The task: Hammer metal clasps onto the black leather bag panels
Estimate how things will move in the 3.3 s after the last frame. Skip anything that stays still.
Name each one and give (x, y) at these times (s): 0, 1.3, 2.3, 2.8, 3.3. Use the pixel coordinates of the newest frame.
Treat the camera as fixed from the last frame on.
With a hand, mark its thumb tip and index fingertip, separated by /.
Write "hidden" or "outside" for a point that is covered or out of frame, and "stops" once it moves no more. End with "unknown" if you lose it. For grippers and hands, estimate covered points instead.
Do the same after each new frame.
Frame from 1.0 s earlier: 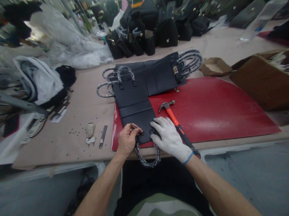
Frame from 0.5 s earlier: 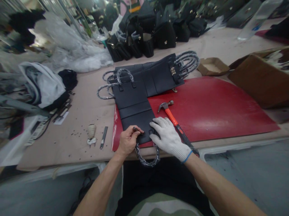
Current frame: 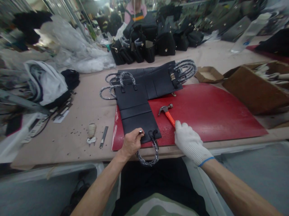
orange-handled claw hammer: (174, 124) (168, 141) (187, 123) stops
left hand: (141, 133)/(144, 133) (141, 133)/(144, 135) (140, 135)/(146, 136) (131, 107)/(130, 103) (103, 126)/(106, 127)
right hand: (178, 131)/(178, 124) (169, 140)/(170, 143) (156, 141)/(151, 129) unknown

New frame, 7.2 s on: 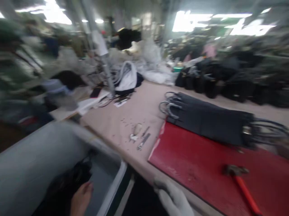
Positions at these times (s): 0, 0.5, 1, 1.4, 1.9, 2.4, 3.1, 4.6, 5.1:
black leather bag panel with handles: (207, 123) (207, 123) (199, 121) (204, 132) (165, 166) (185, 151) (195, 145) (197, 143) (197, 143)
punch tool wrapped in white tape: (136, 131) (136, 131) (136, 131) (136, 131) (136, 131) (136, 131) (136, 131) (138, 128) (167, 149)

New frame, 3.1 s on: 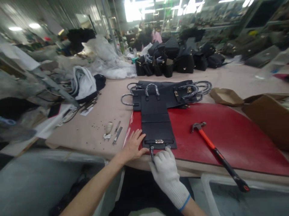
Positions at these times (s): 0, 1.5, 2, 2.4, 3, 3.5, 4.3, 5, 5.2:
punch tool wrapped in white tape: (108, 129) (105, 127) (130, 133) (134, 134) (135, 136) (137, 139) (136, 138) (137, 141) (138, 140)
left hand: (146, 148)/(145, 135) (109, 130)/(105, 131) (136, 136)/(136, 133) (140, 137)/(142, 134) (141, 139)/(141, 134) (144, 139)/(143, 136) stops
right hand: (152, 160)/(153, 162) (164, 145)/(164, 135) stops

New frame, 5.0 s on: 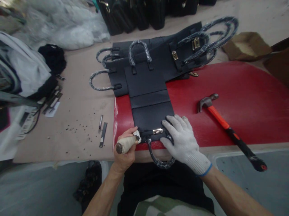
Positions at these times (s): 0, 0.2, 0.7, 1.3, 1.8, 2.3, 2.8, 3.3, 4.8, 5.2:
orange-handled claw hammer: (228, 128) (228, 128) (228, 128) (230, 129) (288, 154) hidden (215, 132) (213, 129) stops
punch tool wrapped in white tape: (127, 143) (129, 142) (132, 135) (138, 131) (139, 128) (140, 129) (139, 131) (143, 145) (151, 123) (152, 125)
left hand: (137, 140)/(134, 136) (137, 139)/(135, 134) (138, 136)/(139, 129) (140, 136)/(143, 129) (141, 135)/(143, 130) (141, 136)/(143, 132) (141, 137)/(143, 131) (142, 142)/(144, 135) (163, 129)/(160, 124) (164, 131)/(161, 126)
right hand: (163, 136)/(163, 122) (163, 136)/(163, 122) (162, 136)/(163, 122) (231, 132)/(233, 132) (265, 160)/(233, 143) unknown

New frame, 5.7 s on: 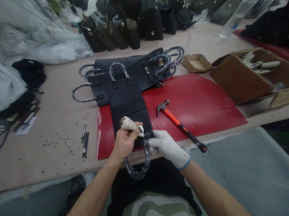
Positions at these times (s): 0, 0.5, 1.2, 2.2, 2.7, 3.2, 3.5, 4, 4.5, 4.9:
orange-handled claw hammer: (179, 124) (179, 124) (179, 124) (179, 124) (207, 123) outside (190, 128) (181, 128) stops
punch tool wrapped in white tape: (131, 125) (130, 126) (134, 124) (145, 131) (143, 130) (144, 130) (144, 131) (145, 129) (62, 132) (65, 143)
left hand: (141, 129)/(140, 126) (141, 129)/(140, 126) (141, 129)/(142, 125) (147, 134)/(149, 131) (146, 134)/(147, 131) (146, 134)/(147, 133) (146, 135)/(147, 133) (147, 133)/(148, 130) (75, 135)/(73, 139) (75, 145)/(73, 147)
right hand: (148, 144)/(147, 141) (148, 145)/(147, 143) (148, 143)/(147, 142) (181, 128)/(182, 121) (201, 128)/(189, 131) (236, 156)/(220, 147) (189, 134)/(191, 136) (147, 142)/(145, 129) (145, 140)/(145, 131) (147, 135)/(142, 133)

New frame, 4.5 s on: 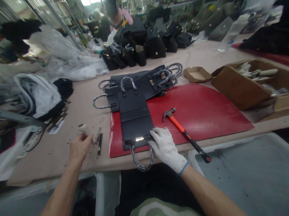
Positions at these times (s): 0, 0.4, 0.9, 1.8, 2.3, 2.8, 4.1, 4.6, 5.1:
punch tool wrapped in white tape: (84, 130) (85, 140) (84, 144) stops
flat dark steel chisel: (100, 145) (100, 145) (100, 145) (100, 145) (100, 145) (100, 143) (125, 134) (128, 139) (129, 139)
left hand: (93, 134)/(91, 138) (92, 143)/(89, 145) (131, 143)/(134, 144) (127, 146)/(134, 143) (127, 147)/(135, 142) (95, 140)/(96, 141) (128, 135)/(127, 133) (130, 139)/(130, 137) (131, 139)/(131, 137)
right hand: (151, 141)/(150, 133) (152, 137)/(147, 134) (148, 138)/(147, 138) (148, 144)/(144, 134) stops

